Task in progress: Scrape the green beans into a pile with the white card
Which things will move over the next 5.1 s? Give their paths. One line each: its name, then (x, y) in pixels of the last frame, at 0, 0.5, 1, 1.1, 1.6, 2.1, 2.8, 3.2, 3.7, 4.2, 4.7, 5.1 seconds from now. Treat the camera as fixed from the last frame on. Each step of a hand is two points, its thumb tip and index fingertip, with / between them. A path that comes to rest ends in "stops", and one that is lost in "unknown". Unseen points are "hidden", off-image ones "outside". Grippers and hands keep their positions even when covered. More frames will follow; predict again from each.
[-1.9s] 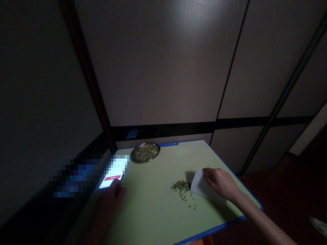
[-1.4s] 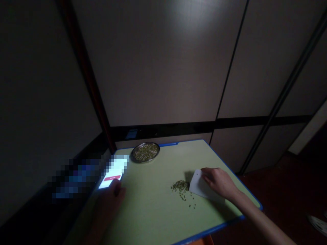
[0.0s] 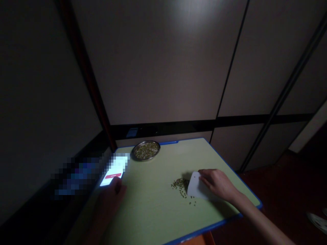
white plastic scraper card: (202, 187) (200, 194) (197, 200) (196, 202) (193, 212) (192, 215) (196, 204) (209, 184) (209, 181) (203, 184) stops
right hand: (203, 179)/(198, 175) (200, 184)/(196, 183) (196, 189)/(193, 192) (195, 191)/(192, 193) (192, 199)/(188, 199) (189, 201)/(188, 203) (195, 191)/(194, 193) (210, 172)/(209, 172) (210, 170)/(209, 170) (204, 172)/(204, 171) (204, 173)/(204, 175) (204, 174)/(202, 172)

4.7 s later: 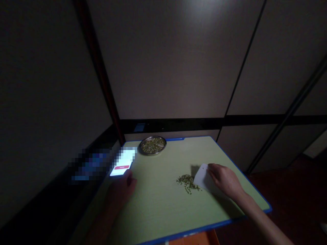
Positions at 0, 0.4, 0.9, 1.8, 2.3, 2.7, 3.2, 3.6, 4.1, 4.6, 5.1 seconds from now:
white plastic scraper card: (209, 181) (208, 182) (206, 186) (205, 187) (205, 189) (204, 190) (206, 190) (201, 192) (203, 193) (209, 205) (205, 203)
right hand: (210, 171)/(210, 173) (210, 172)/(208, 170) (208, 176)/(205, 174) (207, 179)/(205, 181) (207, 180)/(204, 179) (206, 180)/(204, 180) (209, 180)/(207, 181) (203, 182)/(203, 185) (205, 183)/(202, 182) (212, 196)/(209, 196) (209, 195)/(204, 192)

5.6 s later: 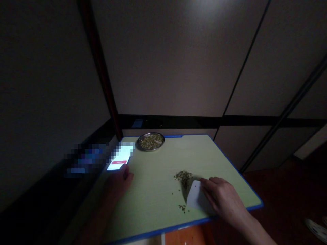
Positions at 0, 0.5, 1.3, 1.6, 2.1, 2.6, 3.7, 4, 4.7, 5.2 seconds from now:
white plastic scraper card: (201, 197) (204, 197) (186, 193) (185, 198) (185, 207) (186, 206) (214, 181) (210, 179) (193, 179) (196, 193)
loose pile of green beans: (183, 178) (183, 178) (181, 174) (181, 175) (182, 176) (182, 176) (183, 178) (183, 178) (184, 190) (182, 180)
right hand: (205, 189)/(201, 186) (208, 187)/(205, 187) (189, 185)/(187, 186) (185, 187)/(185, 188) (183, 193)/(184, 194) (183, 193)/(182, 194) (216, 169)/(215, 167) (212, 167)/(212, 168) (195, 167)/(196, 170) (201, 185)/(198, 186)

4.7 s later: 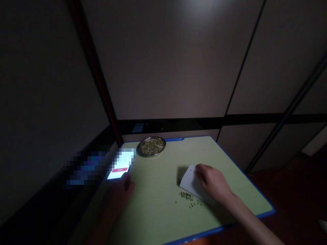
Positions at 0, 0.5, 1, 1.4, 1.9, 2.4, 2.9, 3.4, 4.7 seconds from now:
white plastic scraper card: (197, 185) (201, 201) (204, 193) (203, 192) (203, 192) (201, 189) (188, 183) (189, 181) (199, 182)
loose pile of green beans: (188, 197) (186, 186) (185, 185) (184, 185) (184, 185) (183, 184) (183, 195) (184, 194) (181, 185)
right hand: (198, 173)/(199, 175) (206, 192)/(202, 193) (210, 185)/(206, 185) (210, 184)/(204, 182) (208, 184)/(204, 183) (207, 181)/(202, 181) (189, 174)/(189, 178) (189, 174)/(190, 176) (203, 174)/(200, 175)

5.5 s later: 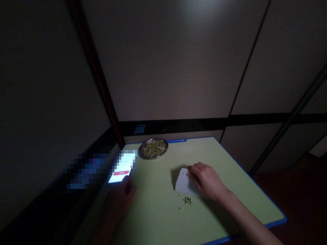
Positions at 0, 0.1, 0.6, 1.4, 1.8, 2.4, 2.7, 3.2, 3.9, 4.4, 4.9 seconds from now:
white plastic scraper card: (189, 182) (188, 183) (183, 186) (191, 213) (192, 221) (195, 224) (195, 224) (199, 219) (229, 196) (216, 189) (202, 182)
loose pile of green beans: (186, 200) (187, 200) (186, 200) (186, 185) (188, 185) (191, 185) (192, 184) (191, 186) (191, 186) (191, 186) (188, 187)
right hand: (190, 174)/(189, 174) (189, 175)/(188, 175) (182, 178)/(185, 180) (186, 198)/(188, 199) (186, 205)/(187, 204) (187, 208)/(188, 207) (188, 207)/(190, 209) (193, 205)/(194, 206) (235, 181)/(233, 184) (219, 173)/(218, 174) (203, 167)/(202, 168)

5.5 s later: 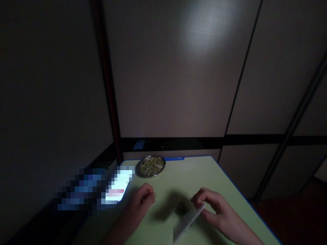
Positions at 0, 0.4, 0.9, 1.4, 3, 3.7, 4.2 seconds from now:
white plastic scraper card: (189, 222) (181, 227) (178, 224) (180, 188) (181, 191) (162, 204) (153, 197)
loose pile of green beans: (182, 208) (182, 208) (182, 208) (182, 208) (183, 213) (178, 218) (176, 222)
left hand: (153, 195)/(153, 201) (165, 233)/(184, 211) (159, 214)/(164, 212) (172, 179)/(175, 181) (184, 179)/(183, 180) (161, 190)/(163, 192) (147, 186)/(151, 185)
right hand: (197, 209)/(199, 210) outside unknown

